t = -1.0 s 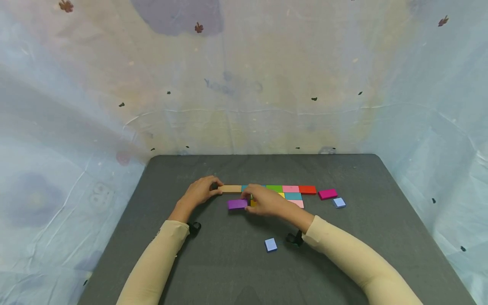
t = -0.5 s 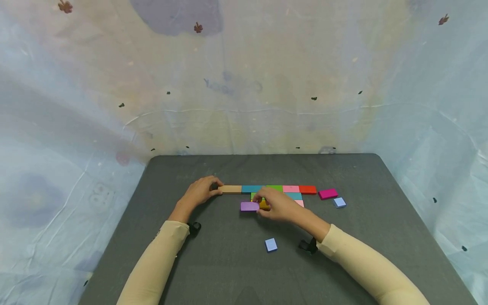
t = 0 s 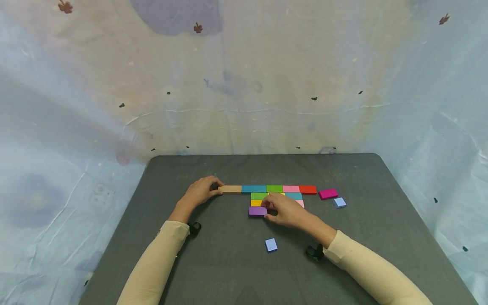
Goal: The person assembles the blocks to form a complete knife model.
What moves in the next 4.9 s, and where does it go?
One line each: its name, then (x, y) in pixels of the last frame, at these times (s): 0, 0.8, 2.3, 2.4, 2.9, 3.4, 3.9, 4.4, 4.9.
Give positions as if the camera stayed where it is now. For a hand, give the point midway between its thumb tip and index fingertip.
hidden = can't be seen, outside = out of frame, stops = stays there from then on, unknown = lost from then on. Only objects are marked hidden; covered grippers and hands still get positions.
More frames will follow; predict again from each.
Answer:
right hand: (261, 213) (262, 216) (260, 215) (261, 216) (261, 215) (262, 215) (277, 206) (301, 197) (324, 190)

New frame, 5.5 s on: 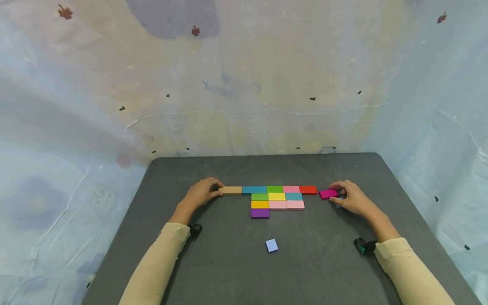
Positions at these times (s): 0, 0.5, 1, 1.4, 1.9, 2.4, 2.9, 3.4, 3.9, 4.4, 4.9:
magenta rectangular block: (329, 194) (329, 194) (328, 190) (319, 193) (306, 202) (293, 209) (283, 213) (279, 213) stops
right hand: (327, 194) (328, 194) (328, 193) (320, 196) (307, 204) (294, 211) (284, 215) (279, 215) (279, 216) (278, 215) (284, 212)

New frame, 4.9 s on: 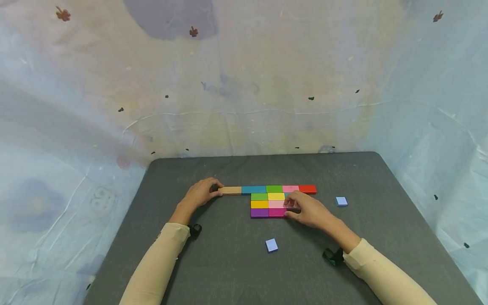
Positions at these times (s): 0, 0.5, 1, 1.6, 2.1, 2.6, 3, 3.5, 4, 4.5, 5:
light blue square block: (342, 202) (342, 202) (342, 202) (342, 202) (341, 202) (331, 199) (319, 198) (309, 198) (306, 197) stops
right hand: (283, 212) (303, 204) (326, 200) (338, 202) (340, 203) (331, 200) (318, 198) (309, 198) (305, 198) stops

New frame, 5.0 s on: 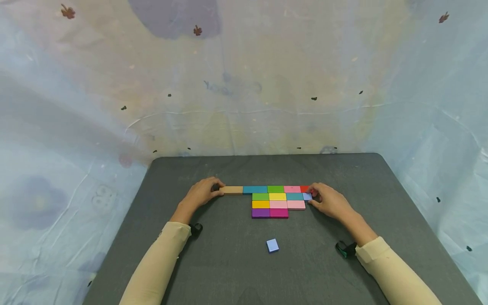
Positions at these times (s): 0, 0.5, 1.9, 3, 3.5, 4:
light blue square block: (272, 246) (272, 246) (272, 246) (292, 222) (295, 216) (293, 213)
right hand: (306, 198) (299, 208) (272, 248) (292, 224) (295, 218) (292, 216)

